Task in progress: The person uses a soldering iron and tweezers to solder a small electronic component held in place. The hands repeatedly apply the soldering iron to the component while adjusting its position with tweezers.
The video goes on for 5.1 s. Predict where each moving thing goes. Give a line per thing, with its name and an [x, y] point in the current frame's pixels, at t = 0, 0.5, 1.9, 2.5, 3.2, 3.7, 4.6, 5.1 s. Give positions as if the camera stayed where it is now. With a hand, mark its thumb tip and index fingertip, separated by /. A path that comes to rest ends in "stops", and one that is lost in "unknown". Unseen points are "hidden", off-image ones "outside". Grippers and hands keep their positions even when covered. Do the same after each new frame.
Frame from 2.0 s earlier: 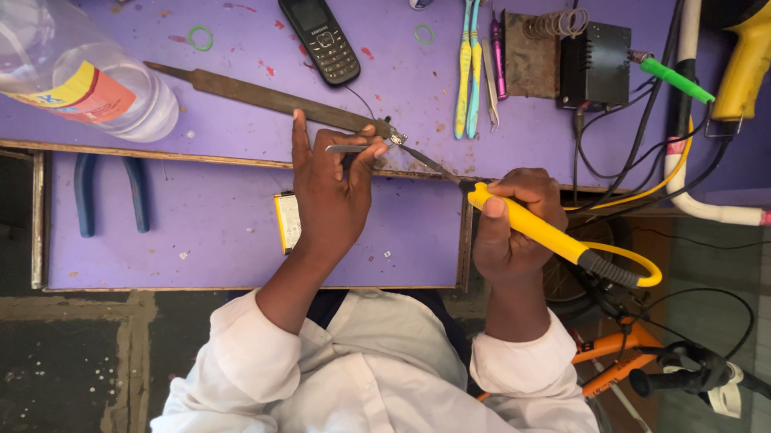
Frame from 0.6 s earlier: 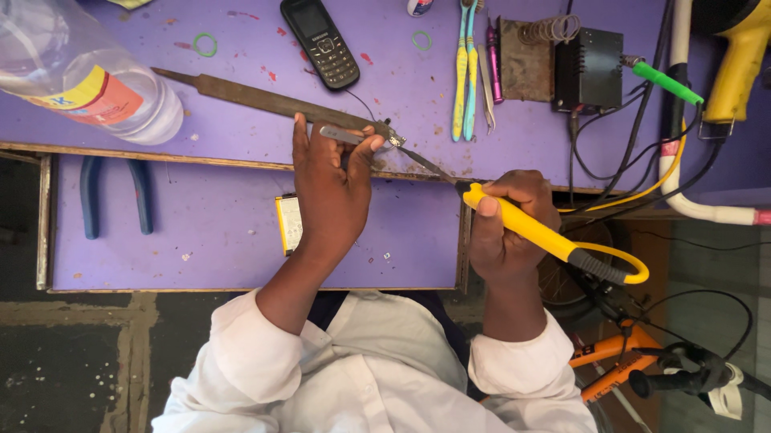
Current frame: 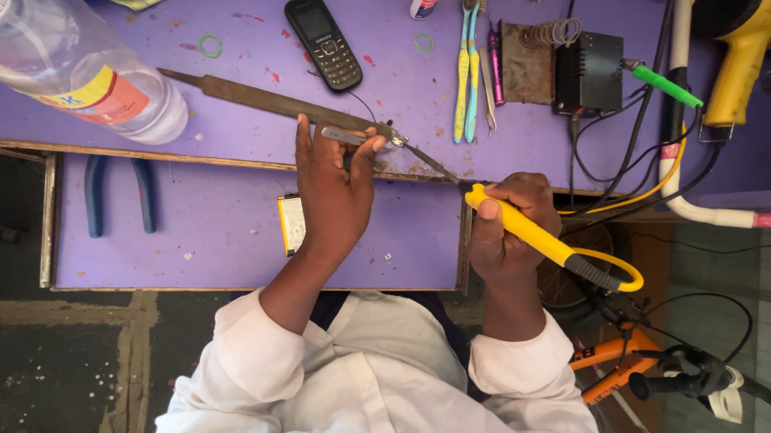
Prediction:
yellow soldering iron: [523, 227] [530, 208] [557, 302] [541, 306] [526, 280] [496, 255] [486, 216] [467, 215]
metal tweezers: [347, 137] [344, 136] [383, 149] [372, 156] [365, 157] [356, 145] [363, 139] [362, 138]
small circuit board: [396, 138] [396, 137] [397, 141] [387, 163] [382, 160] [375, 131] [378, 113] [375, 113]
left hand: [377, 142]/[363, 139] [378, 142]/[362, 139] [371, 160]/[384, 131] [360, 163]/[369, 149] [357, 163]/[375, 151] [353, 146]/[364, 130] [362, 131]/[362, 122] [358, 128]/[361, 119]
right hand: [482, 201]/[492, 192] [494, 181]/[501, 177] [554, 314]/[567, 281] [525, 305]/[543, 279] [498, 270]/[507, 244] [464, 242]/[475, 221] [458, 200]/[467, 184] [437, 198]/[451, 183]

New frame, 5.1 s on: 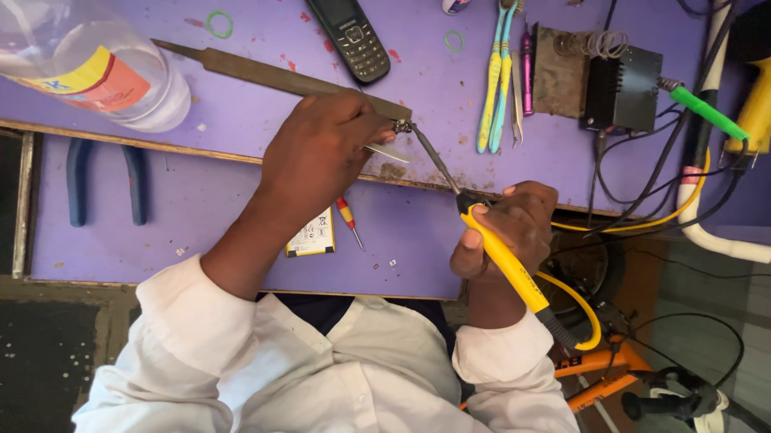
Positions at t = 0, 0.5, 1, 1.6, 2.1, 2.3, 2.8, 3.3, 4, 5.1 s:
yellow soldering iron: [499, 251] [489, 255] [478, 256] [471, 262] [475, 264] [465, 268] [461, 279] [459, 279] [446, 282] [446, 283]
left hand: [381, 140]/[385, 131] [378, 139]/[381, 133] [376, 136]/[387, 120] [361, 141]/[385, 124] [357, 144]/[388, 128] [359, 144]/[387, 127] [359, 145]/[383, 130] [358, 147]/[384, 130] [366, 147]/[386, 133] [357, 151]/[386, 134]
right hand: [467, 230]/[482, 213] [461, 236]/[471, 219] [450, 233]/[456, 217] [441, 241]/[448, 228] [445, 241]/[446, 226] [437, 242]/[440, 230] [427, 253]/[435, 238] [432, 247]/[442, 241] [424, 248]/[439, 242] [422, 250]/[439, 244]

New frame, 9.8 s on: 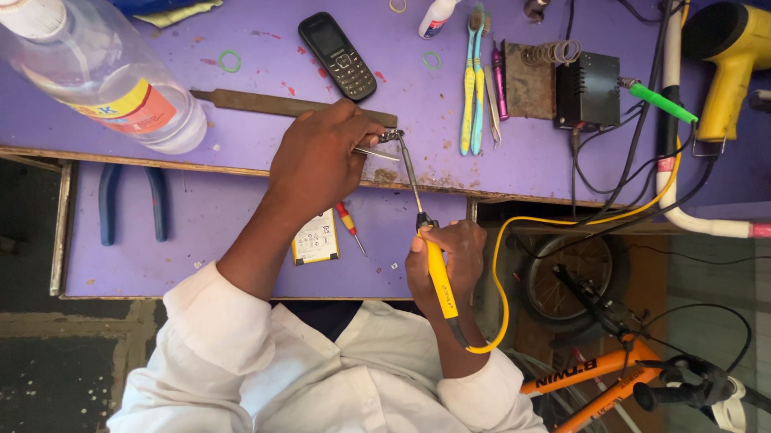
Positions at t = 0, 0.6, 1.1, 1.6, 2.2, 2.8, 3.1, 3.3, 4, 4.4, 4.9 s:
yellow soldering iron: [437, 263] [436, 264] [433, 265] [426, 264] [424, 264] [425, 261] [432, 259] [435, 258] [455, 266] [443, 261] [439, 260]
right hand: [411, 238]/[425, 232] [411, 239]/[425, 233] [411, 237]/[423, 233] [406, 236]/[418, 231] [406, 236]/[417, 234] [406, 231]/[417, 229] [408, 227]/[419, 228] [413, 229]/[424, 228] [430, 242]/[445, 236] [417, 233]/[432, 227] [412, 232]/[430, 226]

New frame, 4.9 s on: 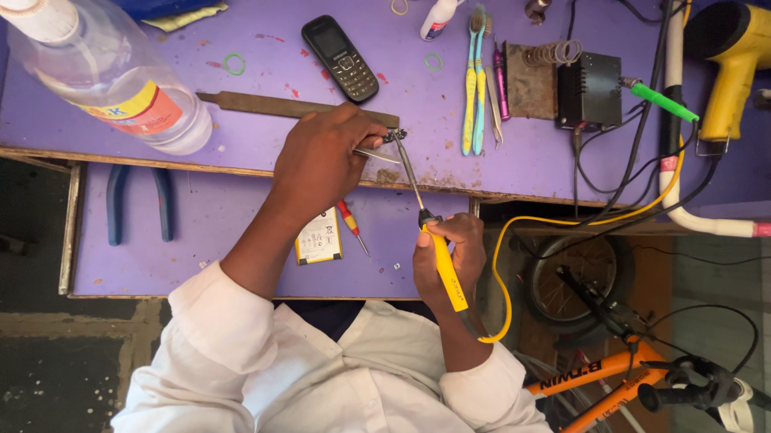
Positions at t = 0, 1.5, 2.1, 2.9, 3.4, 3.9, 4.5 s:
yellow soldering iron: [443, 260] [449, 260] [445, 260] [436, 260] [452, 256] [458, 251] [470, 247]
right hand: [417, 232]/[434, 225] [425, 234]/[440, 227] [420, 234]/[435, 228] [410, 232]/[426, 230] [421, 227]/[435, 224] [429, 223]/[444, 218] [440, 218]/[454, 216]

